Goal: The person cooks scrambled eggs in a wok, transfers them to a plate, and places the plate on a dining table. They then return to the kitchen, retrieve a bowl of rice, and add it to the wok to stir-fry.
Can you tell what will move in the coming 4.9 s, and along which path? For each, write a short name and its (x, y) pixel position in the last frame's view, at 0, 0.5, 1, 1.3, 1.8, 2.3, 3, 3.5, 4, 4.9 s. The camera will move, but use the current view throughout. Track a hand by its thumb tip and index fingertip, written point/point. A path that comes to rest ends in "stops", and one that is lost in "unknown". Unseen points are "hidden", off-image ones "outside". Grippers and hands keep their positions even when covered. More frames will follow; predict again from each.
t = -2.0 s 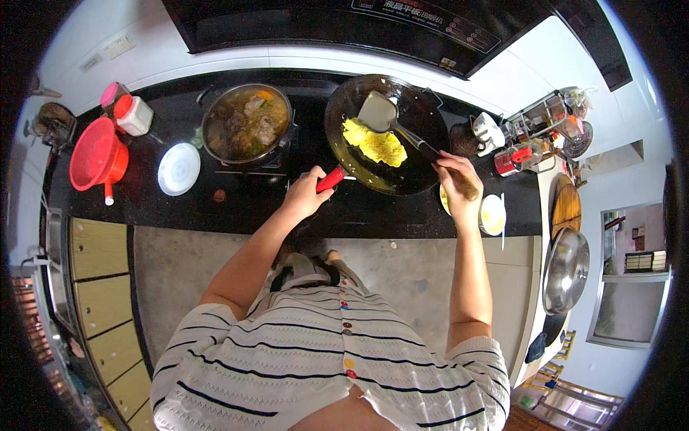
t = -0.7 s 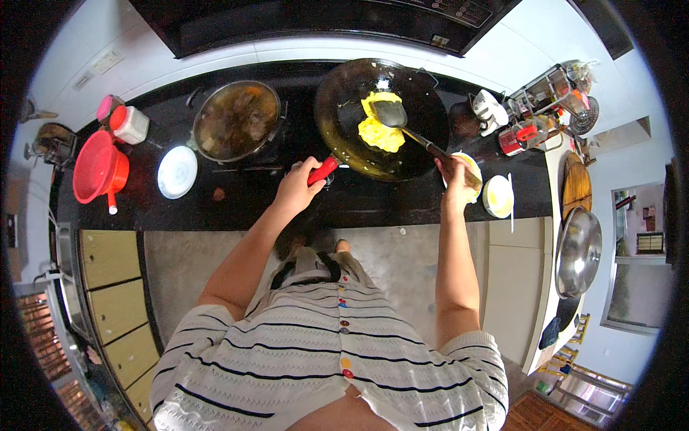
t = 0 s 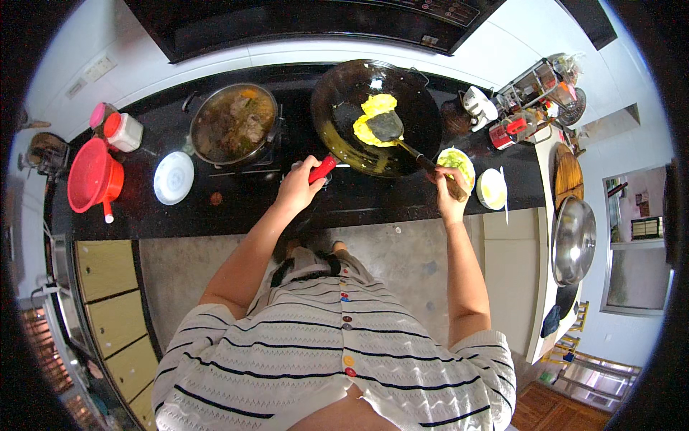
metal spatula with wooden handle: (413, 153) (418, 153) (416, 143) (407, 152) (416, 134) (429, 144) (431, 139) (424, 123) (416, 112) (413, 143)
yellow scrambled eggs: (376, 121) (377, 120) (378, 126) (377, 123) (377, 132) (377, 132) (379, 128) (375, 120) (366, 109) (362, 103)
right hand: (438, 174)/(438, 173) (454, 171)/(450, 170) (440, 165)/(439, 161) (432, 171)/(430, 169) (441, 154)/(440, 152) (452, 161)/(451, 160) (461, 136)/(458, 136) (451, 121)/(447, 120) (434, 125)/(432, 118) (442, 156)/(439, 153)

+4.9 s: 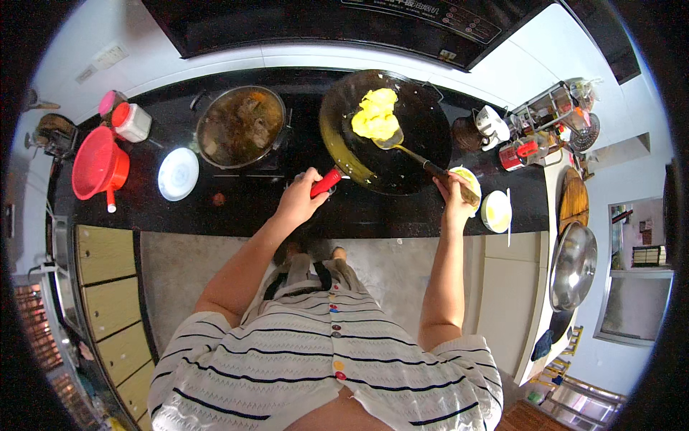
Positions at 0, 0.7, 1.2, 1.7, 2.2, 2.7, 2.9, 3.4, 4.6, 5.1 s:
metal spatula with wooden handle: (423, 162) (453, 143) (407, 158) (413, 182) (417, 180) (435, 180) (446, 164) (436, 164) (431, 183) (449, 167)
yellow scrambled eggs: (376, 115) (419, 115) (366, 150) (389, 139) (389, 139) (389, 139) (389, 139) (397, 141) (424, 141) (424, 141)
white bowl with egg residue: (496, 211) (496, 211) (496, 211) (496, 211) (483, 209) (524, 201) (504, 168) (341, 121) (379, 126) (381, 132)
left hand: (326, 195)/(317, 179) (331, 193)/(325, 177) (331, 196)/(327, 178) (427, 202)/(433, 190) (475, 220)/(467, 211) (511, 214)/(500, 192) (489, 185)/(474, 159) (319, 142)/(306, 125) (372, 130)/(375, 128) (362, 144)/(369, 132)
right hand: (451, 179)/(448, 175) (465, 178)/(466, 170) (418, 202)/(419, 193) (432, 198)/(431, 196) (408, 224)/(407, 207) (433, 222)/(445, 203) (464, 201)/(467, 192) (466, 146)/(468, 148) (457, 240)/(450, 231) (494, 194)/(491, 191)

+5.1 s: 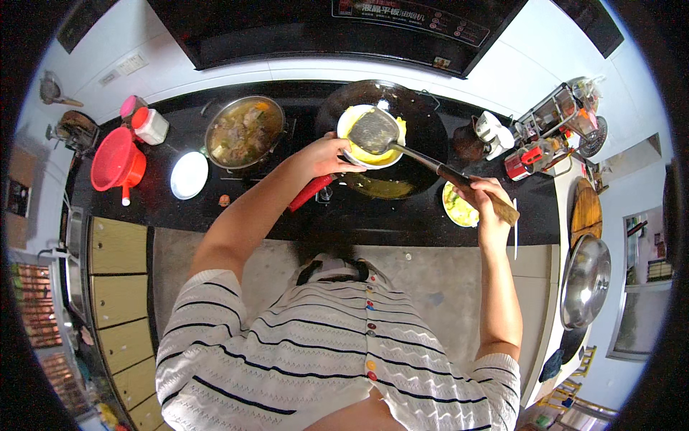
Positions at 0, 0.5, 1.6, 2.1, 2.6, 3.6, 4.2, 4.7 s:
metal spatula with wooden handle: (428, 163) (436, 165) (407, 191) (416, 177) (433, 177) (408, 170) (363, 168) (315, 160)
yellow scrambled eggs: (401, 127) (401, 127) (401, 127) (401, 127) (401, 127) (374, 142) (372, 137) (372, 137)
white bowl with egg residue: (370, 137) (370, 142) (350, 138) (340, 137) (352, 130) (240, 140) (157, 189) (158, 200)
left hand: (350, 148)/(359, 138) (355, 152)/(345, 134) (350, 118)/(337, 115) (340, 120)/(330, 122) (340, 115)/(345, 93) (219, 159)/(220, 150) (160, 202)/(160, 198) (168, 215)/(166, 218)
right hand: (478, 188)/(475, 185) (478, 164)/(473, 163) (409, 234)/(412, 228) (423, 213)/(426, 208) (449, 203)/(450, 198) (433, 185)/(433, 183) (367, 182)/(370, 179) (298, 182)/(298, 172)

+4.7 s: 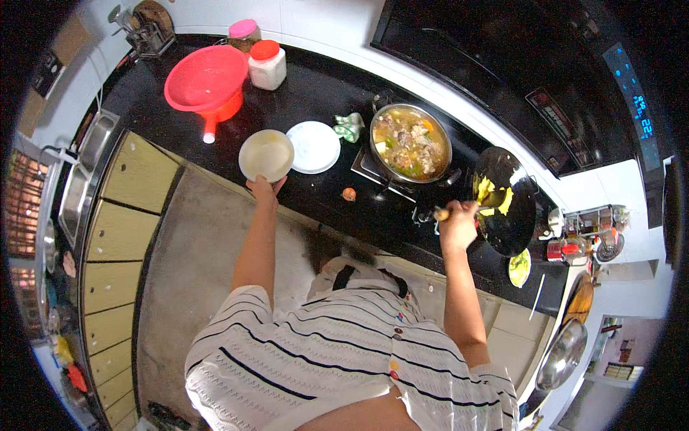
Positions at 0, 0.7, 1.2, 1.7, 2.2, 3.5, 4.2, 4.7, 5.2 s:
metal spatula with wooden handle: (474, 206) (473, 201) (475, 207) (470, 211) (504, 228) (490, 235) (526, 232) (519, 222) (518, 230)
yellow scrambled eggs: (492, 196) (492, 196) (492, 196) (494, 198) (494, 197) (503, 206) (495, 197) (500, 187) (505, 199)
white bowl with egg residue: (266, 156) (279, 163) (284, 153) stops
pale blue-white plate: (313, 147) (313, 147) (313, 147) (315, 119) (336, 93) (498, 228) (477, 212) (472, 210) (484, 210)
left hand: (261, 175)/(249, 176) (286, 182)/(273, 183) (327, 152)/(325, 155) (318, 130)/(318, 129) (325, 124)/(320, 110) (444, 225)/(435, 210) (424, 215)/(415, 201) (417, 215)/(406, 199) (430, 211)/(419, 198)
right hand: (448, 215)/(453, 207) (445, 201)/(448, 195) (446, 211)/(449, 203) (451, 221)/(450, 210) (509, 254)/(510, 246) (505, 279)/(503, 272) (555, 243)/(554, 242) (543, 247)/(541, 244) (528, 267)/(531, 260)

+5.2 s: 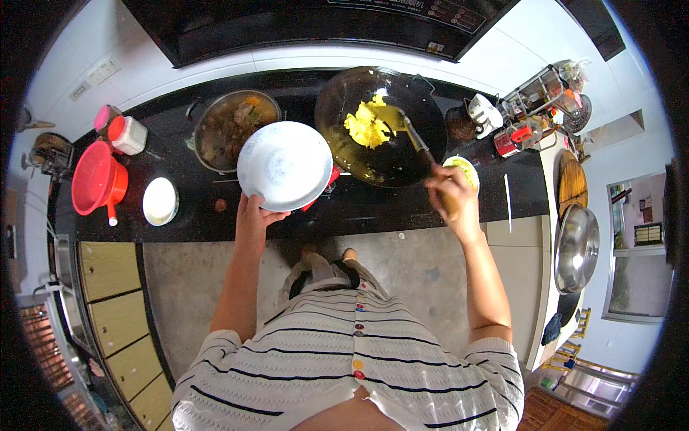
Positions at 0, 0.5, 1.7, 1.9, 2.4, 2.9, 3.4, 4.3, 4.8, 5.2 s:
metal spatula with wooden handle: (420, 148) (436, 147) (410, 162) (410, 162) (405, 162) (462, 142) (405, 140) (467, 127) (449, 147) (445, 149)
yellow scrambled eggs: (368, 124) (381, 122) (384, 125) (384, 125) (384, 125) (384, 125) (365, 104) (405, 82) (382, 101) (382, 101)
pale blue-white plate: (284, 166) (290, 163) (278, 161) (278, 159) (304, 149) (321, 150) (323, 155) (359, 124) (377, 112) (380, 112)
left hand: (260, 192)/(259, 181) (264, 190)/(261, 178) (247, 186)/(252, 173) (247, 182)/(254, 172) (273, 171)/(276, 160) (294, 178)/(291, 166) (295, 178)/(297, 170) (347, 136)/(344, 128) (365, 134)/(368, 122) (366, 136)/(368, 123)
right hand: (437, 190)/(432, 182) (456, 166)/(458, 163) (325, 186)/(330, 183) (325, 180)/(331, 181) (425, 199)/(438, 193) (488, 120)/(493, 130) (448, 155)/(441, 152) (532, 172)/(522, 164) (495, 192)/(493, 187) (478, 206)/(481, 201)

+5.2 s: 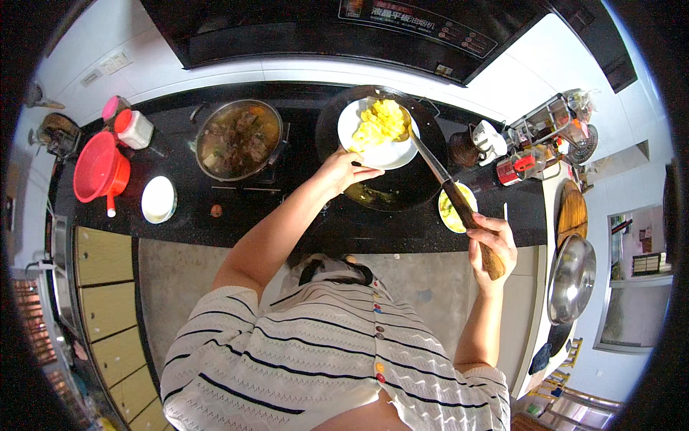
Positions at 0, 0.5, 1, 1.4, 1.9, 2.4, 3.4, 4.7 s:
metal spatula with wooden handle: (441, 176) (467, 161) (451, 177) (451, 187) (454, 177) (477, 160) (448, 106) (457, 140)
yellow scrambled eggs: (379, 125) (370, 131) (361, 141) (364, 142) (370, 139) (336, 131) (292, 160) (319, 149)
pale blue-white plate: (379, 134) (370, 135) (371, 141) (373, 143) (382, 151) (344, 135) (301, 166) (328, 154)
left hand: (364, 157)/(368, 143) (356, 163)/(354, 144) (358, 167)/(358, 148) (358, 170)/(359, 150) (363, 177)/(366, 156) (333, 163)/(325, 141) (286, 200)/(278, 176) (328, 189)/(329, 172)
right hand: (469, 237)/(472, 233) (493, 233)/(497, 228) (496, 231)/(494, 226) (514, 219)/(506, 215) (509, 213)/(501, 210) (516, 185)/(513, 180) (467, 85)/(466, 85) (519, 167)/(511, 163)

